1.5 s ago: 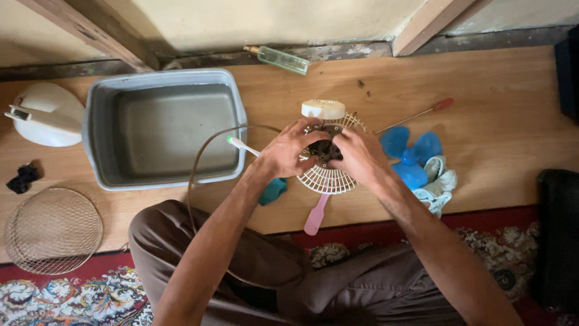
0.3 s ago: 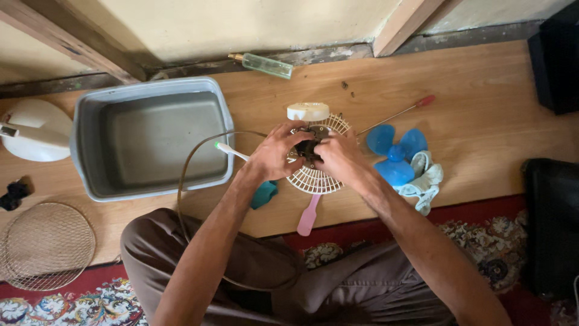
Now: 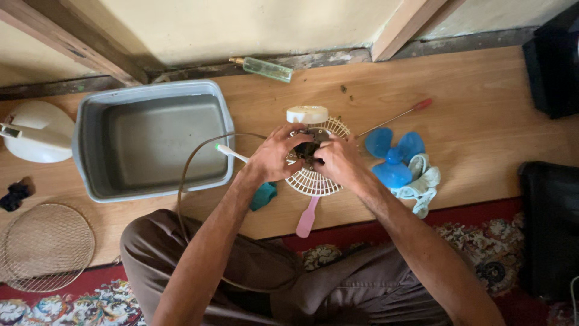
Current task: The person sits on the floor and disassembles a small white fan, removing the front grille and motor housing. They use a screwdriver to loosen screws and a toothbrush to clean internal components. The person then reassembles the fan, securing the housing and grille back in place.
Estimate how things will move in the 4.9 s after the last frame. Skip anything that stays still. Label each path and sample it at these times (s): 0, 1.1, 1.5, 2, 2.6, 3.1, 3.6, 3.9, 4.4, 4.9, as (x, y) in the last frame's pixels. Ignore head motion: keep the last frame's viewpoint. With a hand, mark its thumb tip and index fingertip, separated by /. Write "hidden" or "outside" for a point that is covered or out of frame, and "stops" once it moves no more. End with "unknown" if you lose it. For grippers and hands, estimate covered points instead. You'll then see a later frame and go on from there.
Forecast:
red-handled screwdriver: (396, 117) (405, 117) (405, 93) (405, 85) (366, 151) (361, 193) (354, 184) (355, 181) hidden hidden
white fan rear grille with motor: (316, 155) (322, 160) (322, 160) (322, 160) (322, 160) (325, 164) (325, 163) (325, 162) (325, 171) (322, 165)
left hand: (301, 164)/(312, 138) (346, 119)/(351, 111) (363, 123)/(369, 110) (368, 130)/(373, 104) (341, 156)/(341, 146) (335, 159)/(334, 149) (330, 160)/(330, 149) (330, 159)/(329, 150) (346, 159)/(340, 131) (335, 153)/(340, 143)
right hand: (314, 168)/(319, 163) (397, 119)/(394, 129) (391, 98)/(389, 102) (374, 109)/(374, 105) (347, 145)/(353, 136) (351, 160)/(350, 137) (346, 158)/(345, 138) (347, 157)/(345, 136) (338, 149)/(351, 134) (343, 151)/(339, 142)

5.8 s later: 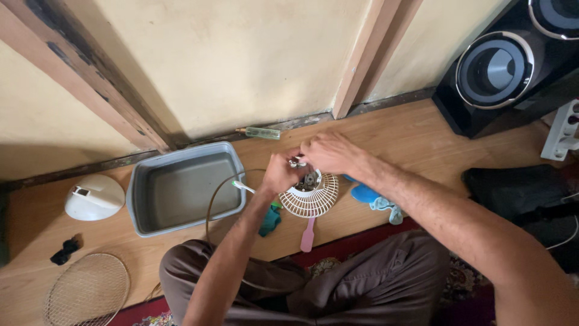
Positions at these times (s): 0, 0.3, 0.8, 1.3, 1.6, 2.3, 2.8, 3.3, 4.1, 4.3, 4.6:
left hand: (311, 169)/(312, 153) (304, 159)/(300, 160) (311, 166)/(310, 163) (312, 172)/(311, 163) (317, 172)/(313, 164) (307, 182)/(314, 174) (312, 176)/(315, 167) (309, 174)/(313, 168) (308, 176)/(312, 166) (311, 177)/(312, 170) (311, 184)/(311, 173)
right hand: (304, 159)/(315, 153) (293, 162)/(311, 160) (305, 162)/(312, 154) (316, 164)/(316, 157) (320, 167)/(323, 165) (315, 173)/(315, 169) (315, 170)/(318, 162) (312, 164)/(315, 161) (317, 169)/(316, 168) (313, 170)/(315, 164) (317, 176)/(323, 172)

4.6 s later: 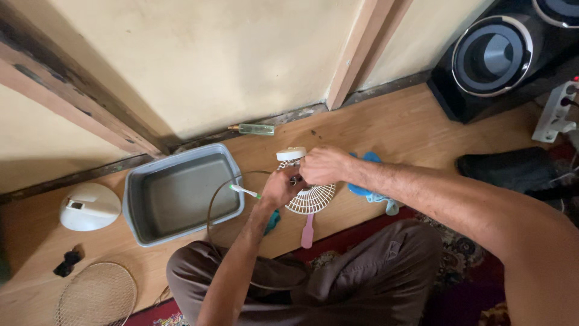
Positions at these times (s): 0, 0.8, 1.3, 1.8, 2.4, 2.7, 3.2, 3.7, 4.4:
left hand: (305, 184)/(305, 173) (301, 180)/(300, 177) (301, 180)/(303, 178) (305, 178)/(304, 177) (304, 178)/(307, 174) (305, 175)/(308, 171) stops
right hand: (311, 175)/(317, 171) (306, 173)/(309, 173) (305, 172)/(308, 169) (310, 170)/(313, 167) (306, 169)/(304, 169) (313, 167)/(313, 163) (313, 162)/(314, 160) (315, 162)/(315, 161) (319, 163)/(319, 162)

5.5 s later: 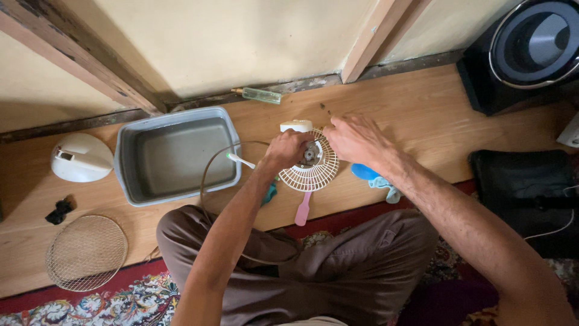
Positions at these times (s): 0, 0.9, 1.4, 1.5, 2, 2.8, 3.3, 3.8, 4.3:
left hand: (307, 143)/(313, 139) (307, 143)/(310, 138) (308, 146)/(307, 139) (309, 144)/(311, 136) (310, 146)/(310, 140) (307, 145)/(301, 143) (301, 143)/(297, 139) (303, 141)/(301, 140) (307, 146)/(302, 144)
right hand: (331, 136)/(332, 135) (321, 143)/(323, 141) (318, 141)/(315, 131) (313, 137)/(308, 129) (318, 138)/(316, 133) (312, 138)/(313, 131) (312, 134)/(312, 131) (311, 137)/(312, 132) (318, 139)/(322, 134)

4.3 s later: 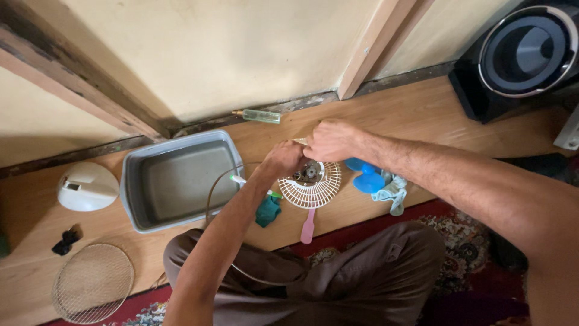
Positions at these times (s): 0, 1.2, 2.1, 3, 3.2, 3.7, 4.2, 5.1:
left hand: (308, 159)/(303, 157) (307, 157)/(304, 153) (302, 151)/(304, 148) (307, 155)/(306, 151) (308, 155)/(305, 154) (301, 154)/(298, 151) (297, 154)/(292, 151) (293, 153)/(295, 146)
right hand: (318, 152)/(321, 147) (311, 149)/(312, 146) (315, 143)/(318, 141) (324, 146)/(329, 144) (326, 148)/(325, 147) (304, 147)/(300, 134) (313, 152)/(317, 150) (296, 146)/(293, 141)

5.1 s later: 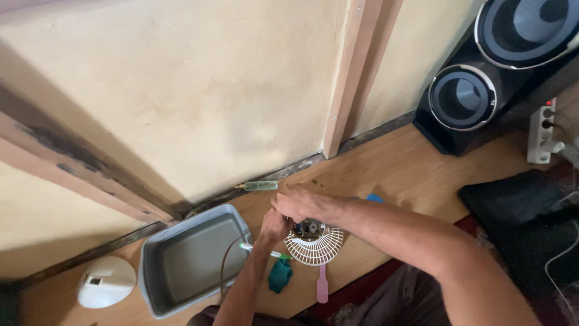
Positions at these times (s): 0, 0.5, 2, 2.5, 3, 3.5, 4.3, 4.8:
red-handled screwdriver: hidden hidden hidden hidden hidden hidden (308, 211) (344, 184)
left hand: (292, 217)/(292, 211) (297, 219)/(293, 220) (306, 216)/(303, 216) (303, 218)/(303, 214) (304, 213)/(302, 213) (308, 214)/(305, 214) (302, 219)/(303, 209) (307, 228)/(305, 217)
right hand: (293, 211)/(289, 207) (302, 212)/(305, 206) (312, 208)/(311, 204) (308, 210)/(308, 207) (305, 207)/(303, 203) (316, 204)/(314, 204) (313, 203)/(315, 200) (352, 185)/(352, 187)

